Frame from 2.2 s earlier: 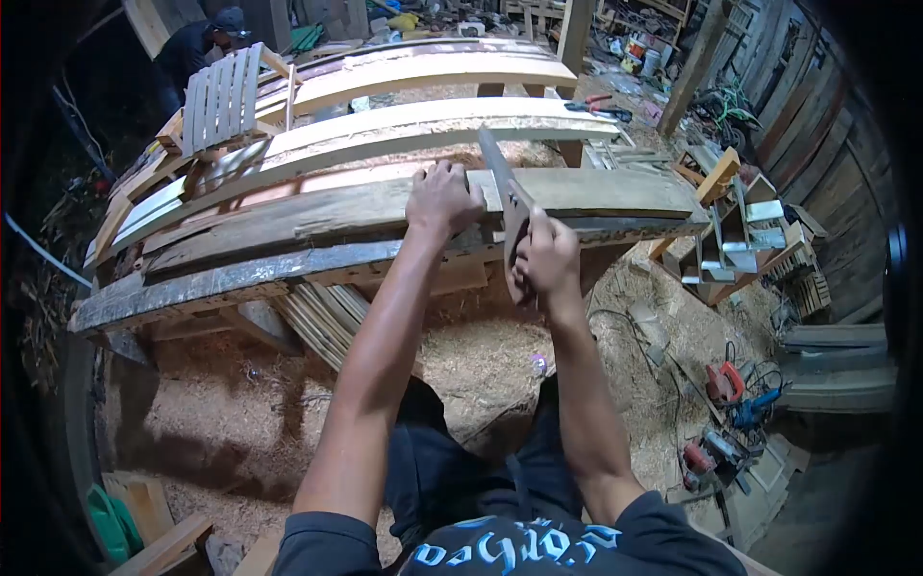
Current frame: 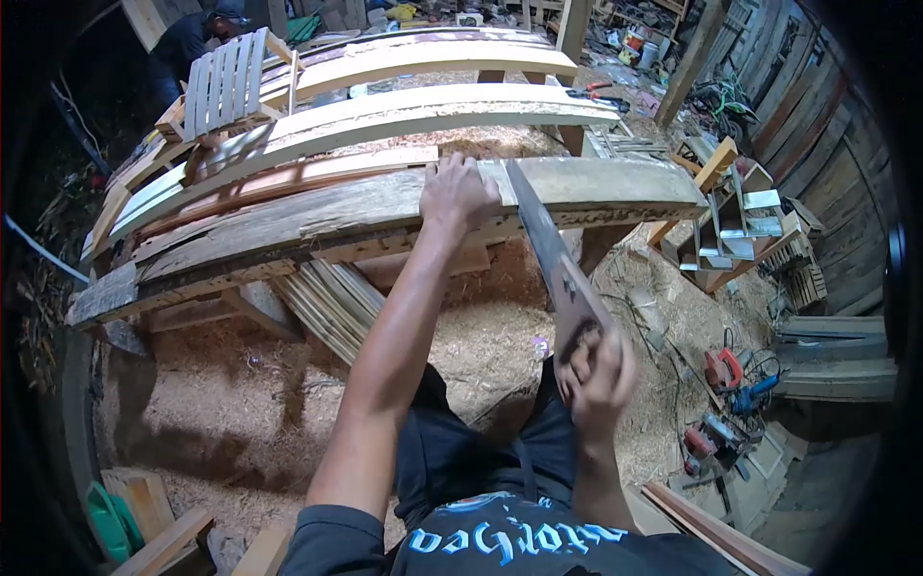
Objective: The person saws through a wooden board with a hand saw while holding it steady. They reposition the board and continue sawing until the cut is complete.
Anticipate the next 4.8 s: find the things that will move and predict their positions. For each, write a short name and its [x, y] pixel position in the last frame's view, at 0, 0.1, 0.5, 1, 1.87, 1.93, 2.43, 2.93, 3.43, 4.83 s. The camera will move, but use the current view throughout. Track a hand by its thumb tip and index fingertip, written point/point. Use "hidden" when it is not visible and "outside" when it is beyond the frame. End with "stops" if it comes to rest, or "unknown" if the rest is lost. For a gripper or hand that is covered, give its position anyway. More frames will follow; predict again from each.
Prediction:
hand saw: [552, 259] [530, 204] [537, 227] [526, 194] [533, 213] [545, 253] [547, 258] [527, 194] [520, 174] [536, 272]
weathered wooden board: [425, 196] [426, 196] [428, 194] [430, 193] [432, 190] [432, 190] [429, 190] [433, 189] [430, 185] [447, 191]
left hand: [485, 180]/[466, 169] [486, 179]/[465, 168] [488, 180]/[468, 168] [487, 176]/[469, 171] [485, 176]/[470, 168] [486, 175]/[470, 165] [485, 175]/[468, 169] [483, 176]/[467, 169] [483, 170]/[470, 165] [475, 160]/[462, 161]
right hand: [600, 322]/[581, 315] [560, 255]/[556, 255] [586, 287]/[564, 291] [557, 240]/[545, 239] [575, 251]/[550, 254] [597, 318]/[572, 301] [586, 325]/[571, 303] [553, 245]/[546, 231] [554, 220]/[540, 223] [592, 351]/[569, 389]

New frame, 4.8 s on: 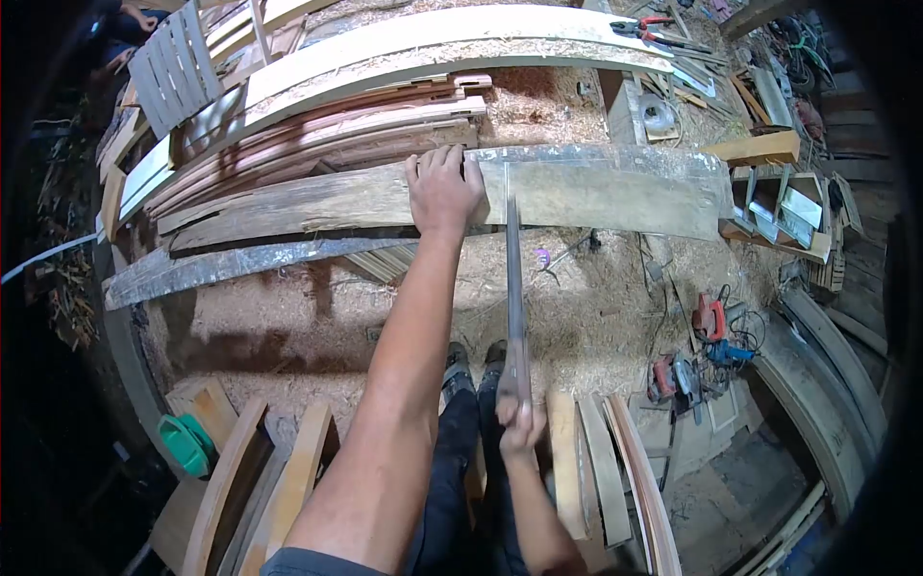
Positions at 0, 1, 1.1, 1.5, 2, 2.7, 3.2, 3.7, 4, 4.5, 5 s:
hand saw: [515, 295] [515, 245] [514, 192] [517, 189] [518, 233] [515, 202] [515, 204] [520, 275] [514, 192] [520, 245] [524, 294]
right hand: [530, 391]/[511, 403] [528, 325]/[508, 347] [536, 290]/[519, 317] [540, 287]/[524, 316] [537, 328]/[521, 356] [536, 293]/[522, 318] [533, 302]/[521, 332] [531, 359]/[517, 377] [531, 286]/[523, 315] [533, 341]/[517, 361] [534, 369]/[518, 386]

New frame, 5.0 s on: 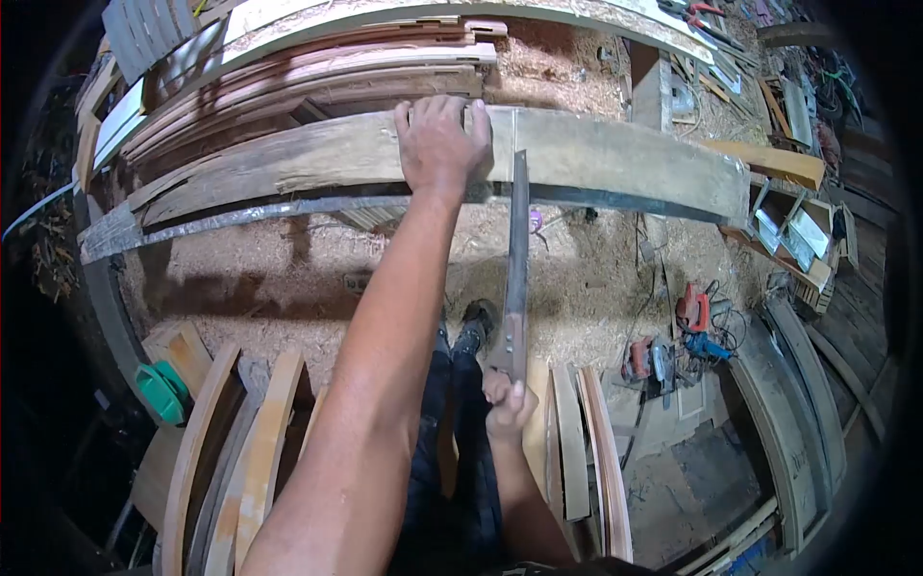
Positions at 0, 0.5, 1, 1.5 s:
hand saw: [518, 274] [523, 231] [524, 156] [523, 154]
right hand: [519, 357]/[500, 371] [531, 320]/[512, 339] [532, 282]/[512, 305] [536, 271]/[515, 300]

